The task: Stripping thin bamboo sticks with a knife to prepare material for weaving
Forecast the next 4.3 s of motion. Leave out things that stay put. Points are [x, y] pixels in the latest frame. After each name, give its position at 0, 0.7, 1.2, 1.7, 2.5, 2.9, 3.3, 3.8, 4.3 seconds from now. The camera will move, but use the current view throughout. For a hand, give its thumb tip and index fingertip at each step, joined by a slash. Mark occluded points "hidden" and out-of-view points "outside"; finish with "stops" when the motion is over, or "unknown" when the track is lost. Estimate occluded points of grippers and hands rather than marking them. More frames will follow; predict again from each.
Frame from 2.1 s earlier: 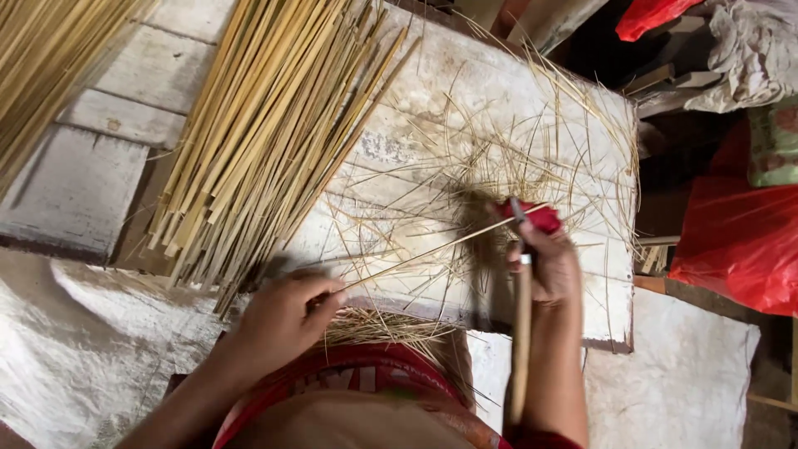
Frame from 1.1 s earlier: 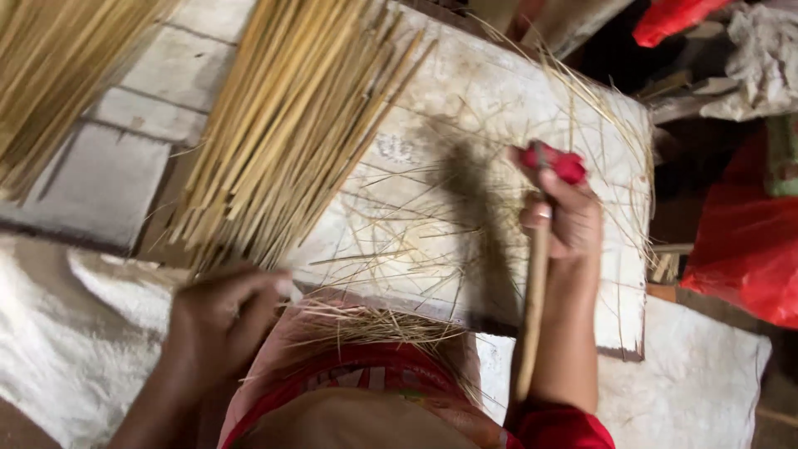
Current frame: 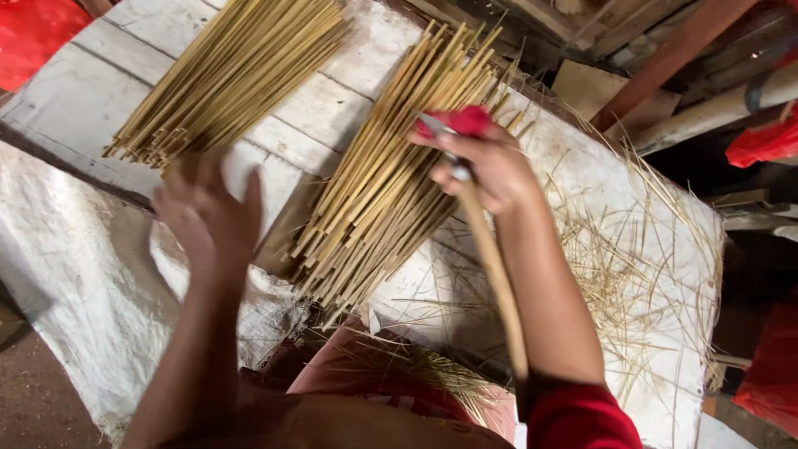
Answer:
knife with long wooden handle: [487, 249] [559, 398] [581, 403] [594, 398] [595, 415] [639, 393] [574, 405] [557, 411] [513, 408]
thin bamboo stick: hidden hidden [563, 307] [551, 310] [551, 314] [551, 322] [546, 317] [540, 314] [538, 309]
left hand: [254, 162]/[220, 151] [424, 248]/[425, 243] [474, 336]/[482, 326] [462, 347]/[463, 334] [467, 354]/[470, 348] [457, 360]/[463, 353] [461, 359]/[473, 341] [460, 359]/[471, 350] [467, 352]/[468, 337]
right hand: [438, 134]/[429, 119] [550, 320]/[539, 302] [580, 316]/[572, 293] [592, 308]/[581, 295] [591, 327]/[580, 293] [646, 304]/[637, 288] [566, 317]/[548, 297] [541, 341]/[524, 324] [502, 345]/[487, 326]

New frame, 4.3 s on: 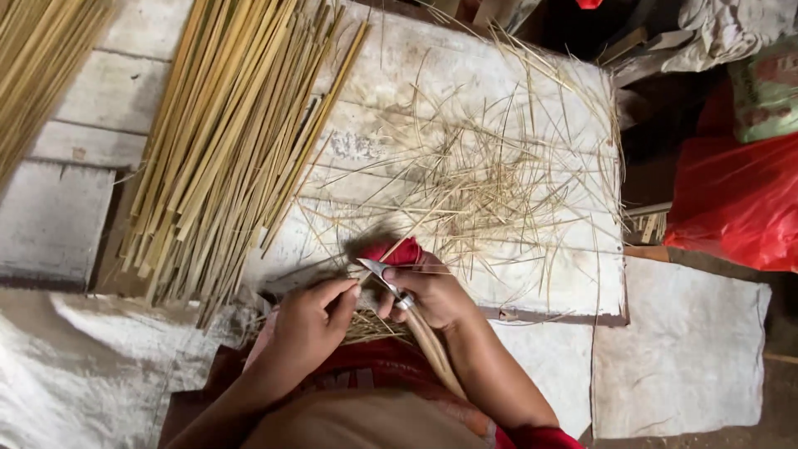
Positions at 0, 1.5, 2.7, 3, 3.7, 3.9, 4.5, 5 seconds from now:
knife with long wooden handle: [421, 331] [464, 312] [440, 313] [424, 331] [418, 331] [463, 312] [496, 316] [501, 317]
thin bamboo stick: [418, 227] [419, 221] [413, 228] [412, 230] [414, 236] [412, 240] [388, 186] [270, 179]
left hand: [355, 296]/[359, 281] [340, 290]/[345, 278] [356, 287]/[360, 281] [359, 285]/[360, 283] [362, 282]/[360, 283] [359, 288]/[357, 290] [354, 222]/[376, 224] [256, 155]/[280, 150]
right hand: [394, 275]/[380, 262] [449, 238]/[444, 215] [409, 249]/[402, 243] [392, 274]/[381, 265] [392, 273]/[385, 270] [433, 233]/[421, 226] [493, 231]/[478, 193] [502, 233]/[485, 204]

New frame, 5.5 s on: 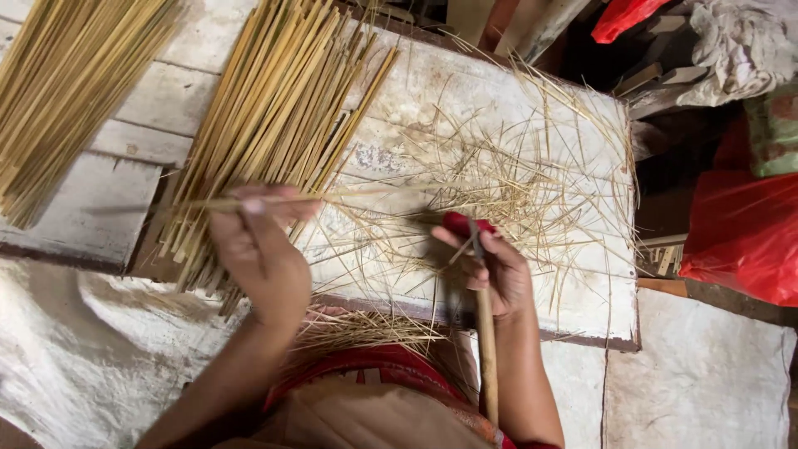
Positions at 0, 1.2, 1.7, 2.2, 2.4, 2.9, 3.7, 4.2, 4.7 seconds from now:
knife with long wooden handle: [485, 324] [515, 298] [427, 333] [510, 301] [489, 301] [517, 280] [429, 326] [430, 330] [512, 302]
thin bamboo stick: [299, 197] [448, 236] [440, 228] [434, 232] [434, 234] [435, 234] [430, 225] [434, 227] [440, 239]
left hand: [253, 199]/[269, 190] [375, 287]/[382, 281] [373, 279]/[376, 276] [366, 286]/[373, 274] [367, 289]/[371, 280] [359, 290]/[360, 292] [369, 283]/[379, 280] [370, 282]/[373, 281] [367, 295]/[368, 294]
right hand: [483, 240]/[467, 227] [505, 208]/[507, 209] [404, 269]/[401, 238] [504, 212]/[500, 186] [471, 223]/[461, 206] [500, 205]/[507, 192] [405, 264]/[396, 248] [407, 270]/[398, 245] [500, 218]/[483, 198]

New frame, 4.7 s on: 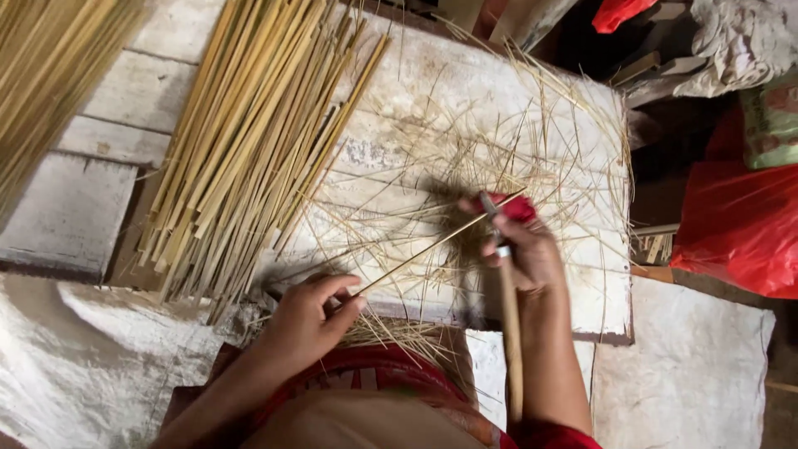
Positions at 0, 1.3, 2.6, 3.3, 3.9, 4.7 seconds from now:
knife with long wooden handle: [510, 306] [530, 285] [415, 326] [469, 310] [445, 328] [408, 336]
thin bamboo stick: [436, 243] [427, 228] [425, 229] [429, 230] [425, 230] [416, 226]
left hand: [362, 303]/[363, 301] [347, 291]/[349, 285] [352, 268]/[353, 275] [363, 284]/[365, 283] [360, 283]/[361, 283] [346, 279]/[348, 274]
right hand: [497, 220]/[479, 198] [520, 212]/[511, 191] [392, 267]/[378, 250] [438, 229]/[431, 215] [425, 249]/[420, 238] [381, 274]/[375, 263]

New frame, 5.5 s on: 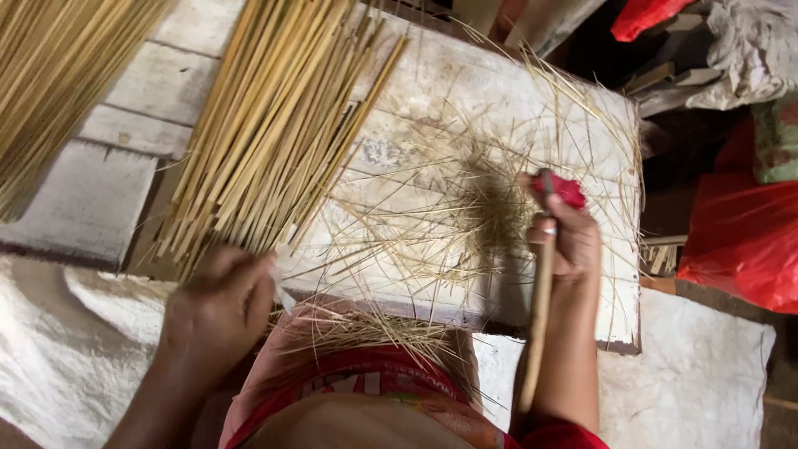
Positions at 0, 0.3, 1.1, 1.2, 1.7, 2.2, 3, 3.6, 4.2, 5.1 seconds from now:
knife with long wooden handle: [542, 287] [386, 227] [328, 186] [339, 186] [420, 234] [531, 307] [548, 327] [537, 333] [492, 308] [574, 349]
thin bamboo stick: [368, 218] [154, 80] hidden hidden hidden [137, 105] stops
thin greenish bamboo stick: hidden hidden hidden hidden hidden hidden hidden [285, 121] [441, 219] [467, 175]
pile of bamboo shavings: [493, 206] [493, 206] [493, 206] [493, 206] [493, 206] [493, 206] [493, 206] [493, 206] [493, 206] [548, 132]
left hand: [266, 274]/[274, 257] [96, 202]/[110, 190] [140, 80]/[115, 59] [143, 39]/[136, 12] outside [416, 316]/[397, 244] [328, 162]/[316, 157] [306, 168]/[310, 169] [373, 237]/[364, 218] [393, 194]/[388, 204]
right hand: [547, 201]/[539, 179] [316, 131]/[302, 114] [234, 79]/[217, 56] [261, 83]/[244, 61] [382, 142]/[368, 120] [536, 230]/[529, 205] [558, 253]/[555, 233] [543, 253]/[534, 233] [479, 224]/[470, 204] [591, 279]/[588, 261]

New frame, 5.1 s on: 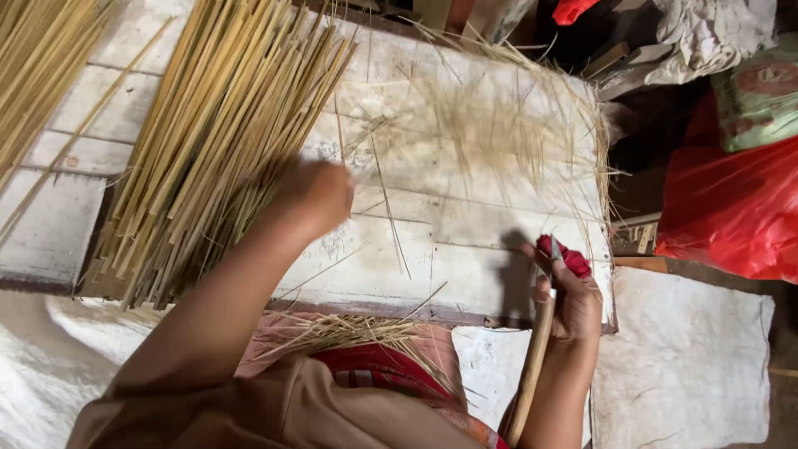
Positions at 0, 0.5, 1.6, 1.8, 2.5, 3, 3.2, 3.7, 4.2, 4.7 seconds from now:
knife with long wooden handle: [540, 337] [479, 312] [450, 319] [532, 283] [430, 328] [436, 318] [441, 305] [431, 308] [399, 314] [393, 322]
thin greenish bamboo stick: [418, 175] [432, 219] [410, 234] [405, 245] [398, 228] [390, 218] [394, 226] [398, 218] stops
pile of bamboo shavings: [493, 125] [475, 87] stops
left hand: [345, 201]/[344, 211] [357, 259]/[361, 262] [342, 295]/[346, 286] [332, 305]/[341, 298] [337, 301]/[351, 279] [329, 296]/[348, 286] [324, 298]/[340, 287] [341, 279]/[349, 273] [337, 269]/[344, 261] [335, 272]/[340, 266]
right hand: [551, 265]/[546, 247] [471, 232]/[456, 213] [418, 250]/[408, 225] [513, 201]/[510, 181] [409, 264]/[402, 267] [415, 255]/[413, 223] [398, 225]/[393, 227] [393, 237]/[388, 228] [369, 250]/[360, 261] [363, 259]/[361, 257]

